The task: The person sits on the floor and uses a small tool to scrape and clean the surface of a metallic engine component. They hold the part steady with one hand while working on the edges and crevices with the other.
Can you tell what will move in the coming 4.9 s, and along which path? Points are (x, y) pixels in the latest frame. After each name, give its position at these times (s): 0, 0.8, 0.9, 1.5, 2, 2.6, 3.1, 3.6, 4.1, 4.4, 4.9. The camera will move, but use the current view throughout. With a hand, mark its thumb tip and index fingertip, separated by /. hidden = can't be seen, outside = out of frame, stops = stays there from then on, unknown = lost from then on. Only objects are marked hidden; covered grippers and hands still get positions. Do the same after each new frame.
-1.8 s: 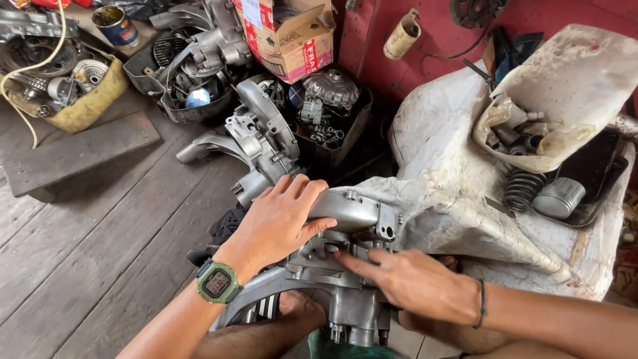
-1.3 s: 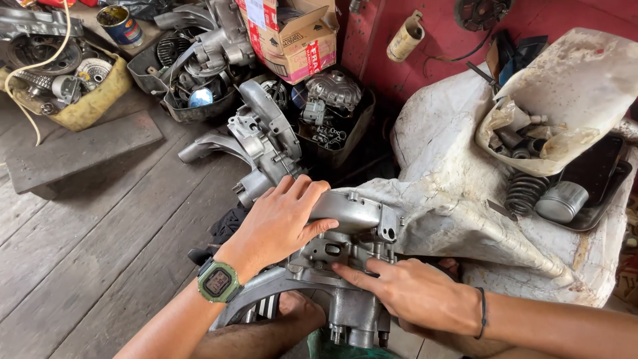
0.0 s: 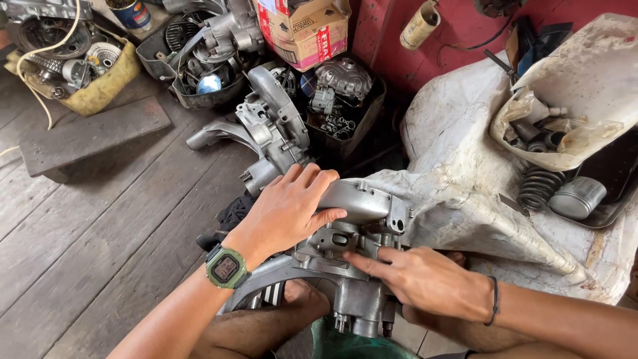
small blue-handled wire brush: (361, 256) (360, 240) (356, 256) (362, 240) (354, 244) (357, 240) (382, 237) (368, 247) (369, 264) (374, 243) (373, 254)
right hand: (384, 275)/(348, 252) (394, 262)/(350, 239) (394, 279)/(343, 253) (389, 259)/(351, 243) (400, 263)/(348, 246) (402, 262)/(348, 236) (397, 263)/(370, 226) (404, 274)/(358, 241) (412, 290)/(354, 260) (407, 269)/(368, 240) (408, 277)/(364, 252)

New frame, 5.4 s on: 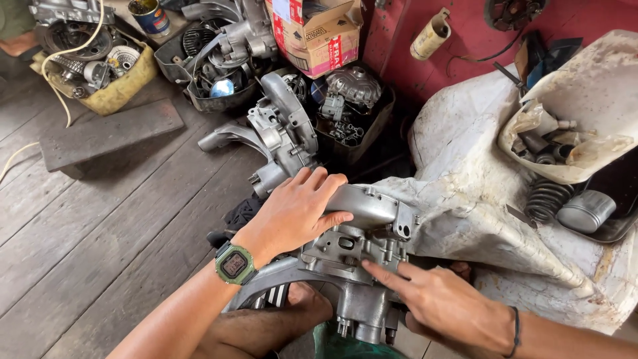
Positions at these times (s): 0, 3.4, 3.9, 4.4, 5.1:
small blue-handled wire brush: (379, 265) (382, 266) (383, 251) (387, 255) (381, 259)
right hand: (410, 300)/(368, 260) (420, 285)/(371, 260) (409, 280)/(372, 251) (419, 277)/(374, 257) (402, 282)/(368, 255)

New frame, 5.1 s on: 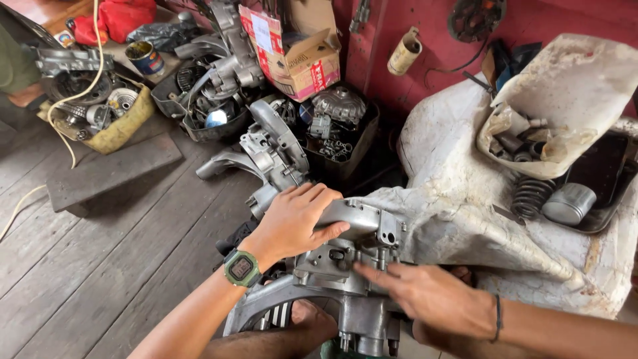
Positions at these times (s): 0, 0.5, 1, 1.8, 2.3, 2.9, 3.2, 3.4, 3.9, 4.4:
small blue-handled wire brush: (371, 267) (369, 272) (369, 262) (371, 265) (369, 273) (369, 257) (364, 262) (365, 254) (376, 263) (372, 261)
right hand: (393, 288)/(358, 264) (406, 286)/(356, 266) (402, 285)/(357, 259) (397, 284)/(359, 263) (393, 289)/(357, 264) (395, 279)/(356, 255) (394, 284)/(351, 262) (403, 277)/(352, 256) (410, 281)/(354, 254) (402, 281)/(352, 254)

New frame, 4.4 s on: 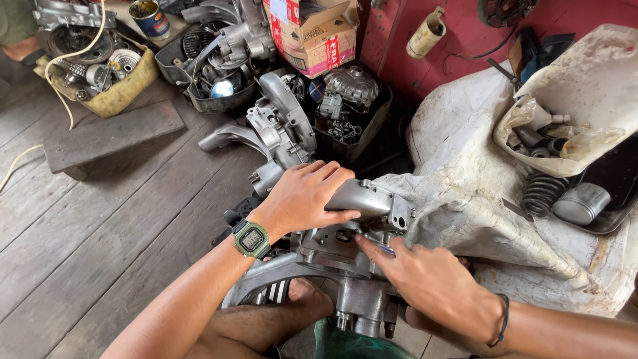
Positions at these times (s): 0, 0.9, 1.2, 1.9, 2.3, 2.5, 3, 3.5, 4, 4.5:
small blue-handled wire brush: (380, 246) (372, 229) (367, 227) (378, 230) (373, 229) (369, 230) (382, 239) (375, 239) (372, 241) (379, 254)
left hand: (360, 214)/(348, 178) (361, 206)/(350, 178) (359, 200)/(350, 180) (356, 194)/(349, 179) (356, 192)/(348, 181) stops
right hand: (409, 268)/(360, 239) (391, 250)/(366, 232) (388, 248)/(367, 235) (395, 250)/(377, 240) (394, 250)/(374, 242) (392, 248)/(373, 241) (400, 262)/(378, 238) (396, 274)/(378, 243) (393, 272)/(378, 246) (393, 280)/(382, 254)

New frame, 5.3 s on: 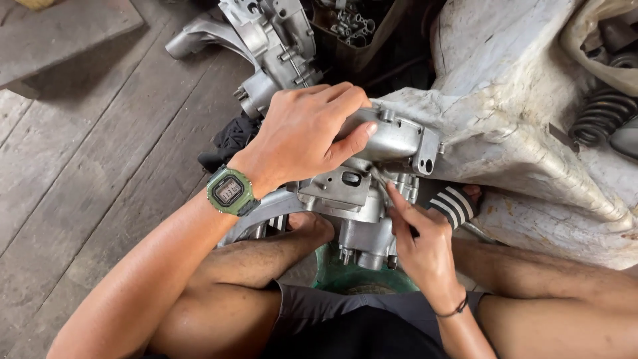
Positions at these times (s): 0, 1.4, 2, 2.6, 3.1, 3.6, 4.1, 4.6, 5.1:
small blue-handled wire brush: (385, 186) (367, 210) (393, 214) (379, 202) (351, 202) (369, 208) (339, 199) (358, 202) (355, 201)
silver metal engine crankcase: (351, 187) (348, 183) (350, 188) (341, 191) (337, 192) (338, 194) (340, 192) (355, 190) (351, 195)
right hand: (397, 213)/(392, 188) (380, 240)/(375, 213) (396, 242)/(398, 216) (402, 227)/(377, 203) (379, 216)/(358, 200) (393, 218)/(369, 202) (365, 211)/(338, 196) (383, 216)/(353, 196) (392, 216)/(354, 197)

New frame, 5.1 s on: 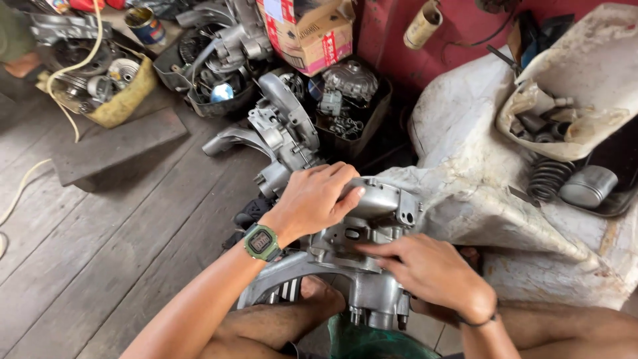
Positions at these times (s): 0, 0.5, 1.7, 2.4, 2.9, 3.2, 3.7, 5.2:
small blue-handled wire brush: (356, 249) (364, 252) (360, 249) (375, 253) (380, 255) (377, 252) (373, 253) (361, 239)
left hand: (360, 188)/(351, 182) (361, 189)/(352, 182) (361, 190)/(351, 184) (350, 185)/(340, 187) (343, 180)/(340, 188) (335, 175)/(331, 190) (331, 176)/(327, 185) (356, 187)/(344, 182)
right hand: (386, 259)/(355, 248) (387, 259)/(358, 247) (377, 259)/(355, 247) (368, 257)/(356, 247) (374, 259)/(360, 247) (377, 258)/(359, 246) (382, 260)/(362, 247) (372, 252)/(358, 238)

